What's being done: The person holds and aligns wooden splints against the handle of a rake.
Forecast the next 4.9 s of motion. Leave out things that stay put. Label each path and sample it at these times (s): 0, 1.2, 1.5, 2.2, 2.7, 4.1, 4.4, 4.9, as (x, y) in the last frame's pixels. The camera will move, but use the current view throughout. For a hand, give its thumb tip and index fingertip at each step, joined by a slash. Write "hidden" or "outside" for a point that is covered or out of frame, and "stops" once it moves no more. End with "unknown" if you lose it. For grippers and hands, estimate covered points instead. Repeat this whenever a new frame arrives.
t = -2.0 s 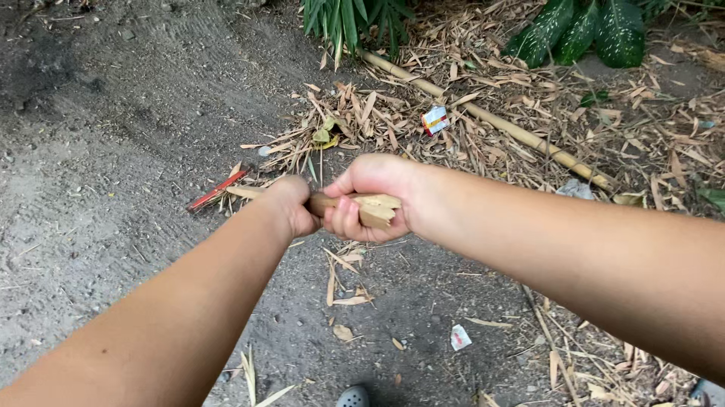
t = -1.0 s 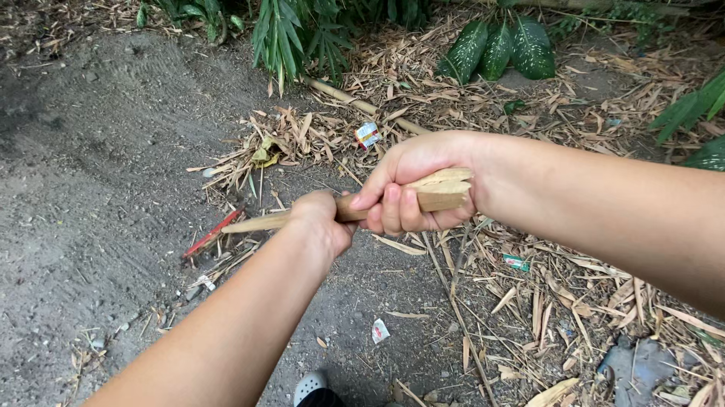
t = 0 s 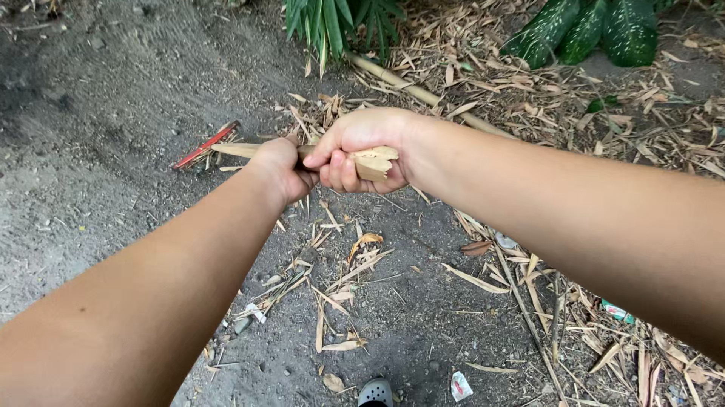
rake with wooden handle and red head: (278, 153) (468, 330) (514, 374) (372, 158) (327, 138) (531, 360) (508, 305) (407, 154)
pile of dry bamboo leaves: (323, 122) (323, 122) (323, 122) (323, 122) (323, 122) (410, 324) (451, 324) (451, 324)
left hand: (295, 139)/(316, 141) (474, 272)/(491, 276) (516, 289)/(522, 296) (395, 129)/(404, 136) (351, 122)/(365, 129) (554, 290)/(561, 293) (531, 241)/(534, 242) (438, 127)/(444, 134)
right hand: (309, 162)/(323, 170) (607, 384)/outside outside (444, 178)/(455, 188) (356, 134)/(361, 142) outside (701, 388)/outside (484, 170)/(497, 175)

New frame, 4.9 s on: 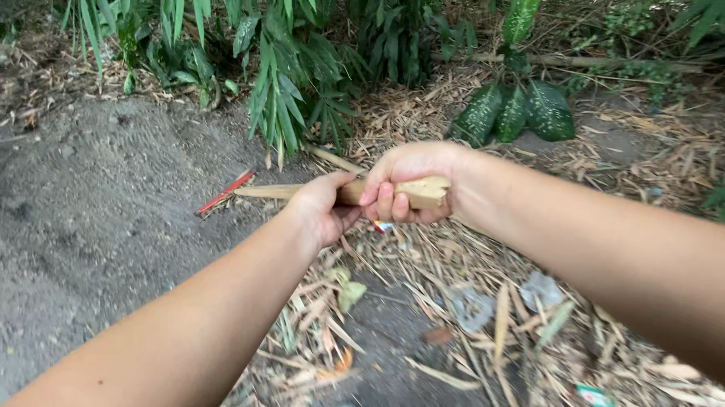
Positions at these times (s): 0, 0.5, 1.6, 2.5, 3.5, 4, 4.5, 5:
rake with wooden handle and red head: (317, 192) (276, 150) (339, 211) (405, 280) outside outside outside (434, 259)
pile of dry bamboo leaves: (323, 300) (323, 300) (323, 300) (331, 318) outside hidden (363, 328) (363, 328)
left hand: (348, 172)/(356, 178) (307, 140)/(318, 145) (373, 204)/(383, 211) (445, 275)/(454, 287) outside outside (577, 400)/(585, 400) (481, 241)/(487, 251)
right hand: (363, 198)/(371, 202) (304, 148)/(311, 152) (376, 208)/(379, 218) (449, 290)/(453, 306) outside outside outside (501, 289)/(509, 296)

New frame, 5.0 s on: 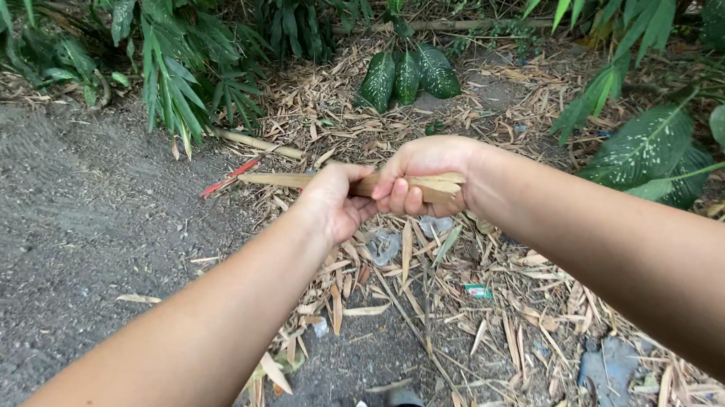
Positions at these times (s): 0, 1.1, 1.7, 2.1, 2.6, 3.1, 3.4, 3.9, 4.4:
rake with wooden handle and red head: (328, 183) (265, 125) (272, 136) (292, 148) (341, 152) (344, 134) (317, 122) (296, 132) (323, 155)
white, red and yellow snack wrapper: (304, 182) (304, 182) (304, 182) (299, 171) (290, 150) (300, 134) stops
left hand: (367, 167)/(373, 175) (290, 116)/(300, 120) (302, 128)/(310, 135) (331, 143)/(338, 150) (379, 142)/(386, 150) (373, 122)/(379, 127) (346, 111)/(352, 118) (323, 128)/(332, 134) (364, 150)/(373, 157)
right hand: (376, 193)/(382, 198) (292, 128)/(297, 129) (304, 127)/(298, 138) (334, 143)/(329, 154) (383, 140)/(383, 155) (377, 121)/(387, 132) (348, 113)/(356, 124) (328, 125)/(326, 136) (366, 147)/(366, 156)

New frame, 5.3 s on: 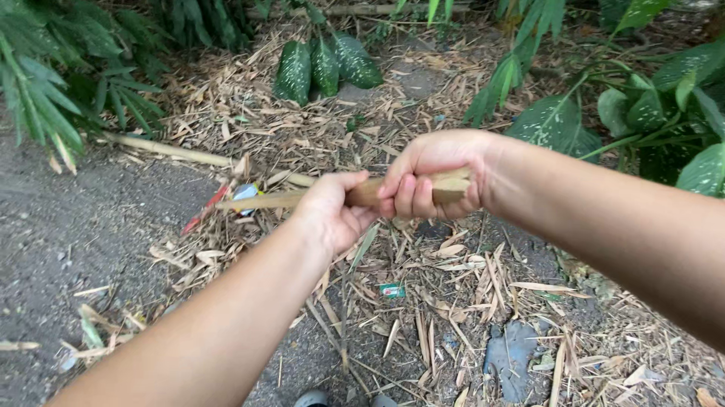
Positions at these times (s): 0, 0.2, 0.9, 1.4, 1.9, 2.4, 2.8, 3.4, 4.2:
rake with wooden handle and red head: (323, 197) (312, 179) (285, 193) (301, 216) (338, 229) (321, 248) (253, 218) (223, 232) (396, 377)
white, red and yellow snack wrapper: (246, 197) (258, 188) (258, 188) (239, 205) (242, 232) (282, 252) stops
pile of dry bamboo leaves: (198, 271) (207, 258) (207, 258) (197, 263) (161, 326) (256, 333) (256, 333) (256, 333) outside
left hand: (361, 170)/(370, 180) (351, 156)/(360, 164) (327, 174)/(337, 181) (352, 198)/(364, 206) (380, 202)/(397, 215) (361, 207)/(376, 218) (295, 187)/(307, 199) (264, 208)/(278, 213) (441, 316)/(449, 315)
right hand: (384, 192)/(388, 202) (373, 174)/(377, 184) (338, 180)/(335, 198) (366, 202)/(359, 222) (405, 213)/(403, 235) (386, 246)/(393, 258) (309, 216)/(318, 225) (269, 216)/(276, 225) (490, 370)/(505, 388)

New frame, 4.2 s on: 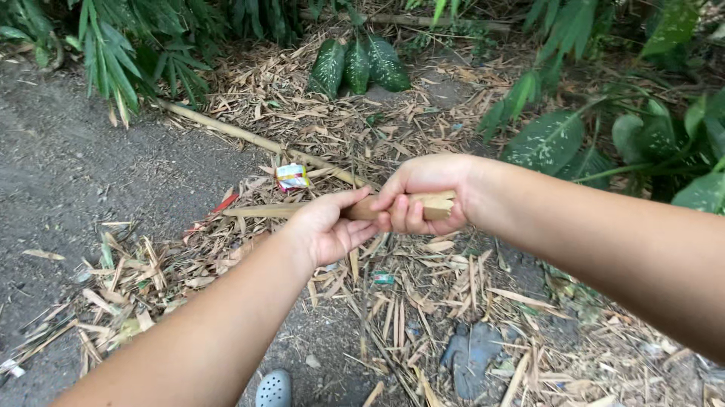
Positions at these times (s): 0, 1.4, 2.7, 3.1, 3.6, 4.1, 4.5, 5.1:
rake with wooden handle and red head: (323, 210) (186, 172) (359, 378) (308, 297) (206, 169) (208, 195) (249, 244) (317, 378)
pile of dry bamboo leaves: (181, 271) (214, 225) (195, 365) (243, 285) (243, 285) (243, 285) (243, 285) (191, 338)
left hand: (362, 187)/(372, 195) (224, 159)/(234, 166) (404, 322)/(414, 320) (347, 254)/(360, 257) (243, 155)/(250, 164) (248, 185)/(258, 193) (288, 224)/(297, 228) (342, 326)/(351, 325)
right hand: (375, 204)/(383, 215) (224, 166)/(228, 170) (458, 384)/(463, 396) (388, 303)/(393, 313) (239, 168)/(239, 171) (246, 190)/(245, 199) (304, 236)/(307, 257) (385, 394)/outside

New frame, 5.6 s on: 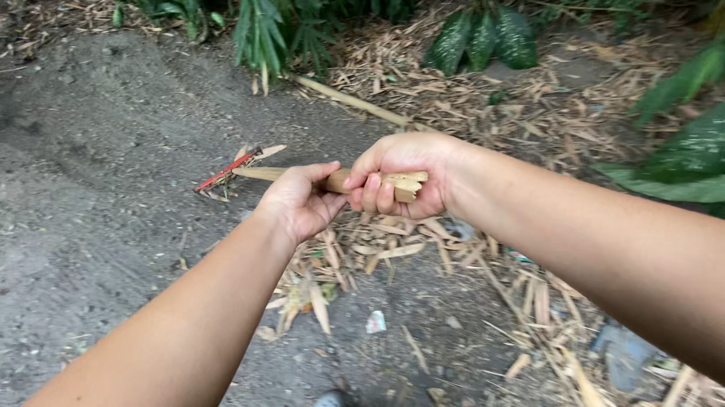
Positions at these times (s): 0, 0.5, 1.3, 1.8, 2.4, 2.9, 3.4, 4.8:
rake with wooden handle and red head: (306, 179) (231, 148) (287, 207) (360, 279) (305, 291) (145, 269) (115, 258) outside
pile of dry bamboo leaves: (334, 249) (334, 249) (334, 249) (294, 253) (310, 241) (310, 241) (310, 241) (309, 312)
left hand: (332, 162)/(341, 168) (256, 142)/(264, 146) (321, 186)/(330, 189) (387, 244)/(394, 245) (332, 246)/(343, 243) (183, 233)/(192, 231) (144, 232)/(164, 232) (403, 342)/(410, 334)
right hand: (349, 182)/(353, 192) (254, 141)/(258, 152) (339, 197)/(337, 220) (419, 304)/(429, 314) (376, 331)/(386, 339) (195, 270)/(202, 274) (141, 227)/(149, 248) outside

